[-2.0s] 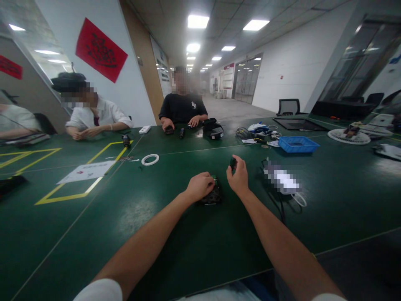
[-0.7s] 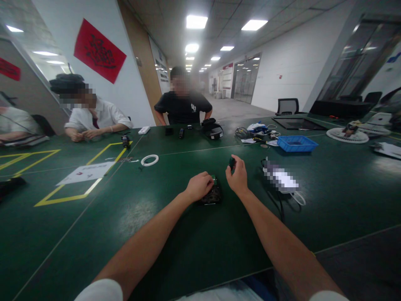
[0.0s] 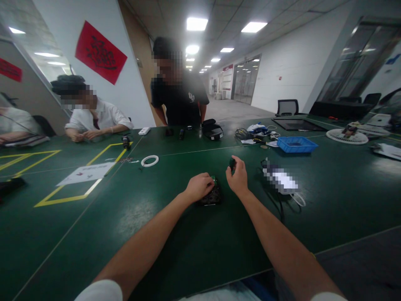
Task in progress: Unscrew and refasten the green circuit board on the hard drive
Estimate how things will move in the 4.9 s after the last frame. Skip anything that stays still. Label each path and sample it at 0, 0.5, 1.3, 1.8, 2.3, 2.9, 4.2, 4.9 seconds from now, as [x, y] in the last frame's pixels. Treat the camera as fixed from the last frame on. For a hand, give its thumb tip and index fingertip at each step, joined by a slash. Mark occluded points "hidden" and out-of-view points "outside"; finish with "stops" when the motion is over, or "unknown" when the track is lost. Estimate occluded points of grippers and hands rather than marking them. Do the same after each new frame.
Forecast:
black screwdriver: [232, 165] [233, 164] [258, 156] [245, 160] [233, 163] [228, 164] [218, 167] [217, 166]
left hand: [213, 184]/[213, 185] [213, 183]/[213, 185] [206, 177]/[205, 172] [206, 177]/[205, 172] [205, 177]/[205, 174] [202, 176]/[201, 173] stops
right hand: [229, 167]/[233, 155] [230, 167]/[233, 156] [254, 162]/[258, 153] [243, 164]/[247, 155] [229, 165]/[233, 155] [223, 167]/[231, 155] [215, 170]/[218, 158] [213, 167]/[218, 158]

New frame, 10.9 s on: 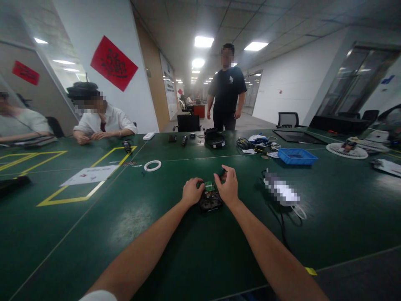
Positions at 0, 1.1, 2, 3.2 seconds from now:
black screwdriver: [222, 175] [219, 174] [228, 182] hidden
hard drive with green circuit board: [211, 196] [209, 196] [207, 197] [192, 197]
left hand: [203, 184]/[203, 181] [205, 184]/[201, 178] [203, 201]/[194, 190] [197, 206]/[185, 186]
right hand: [217, 174]/[222, 164] [216, 177]/[219, 164] [226, 185]/[224, 178] [220, 188]/[217, 180]

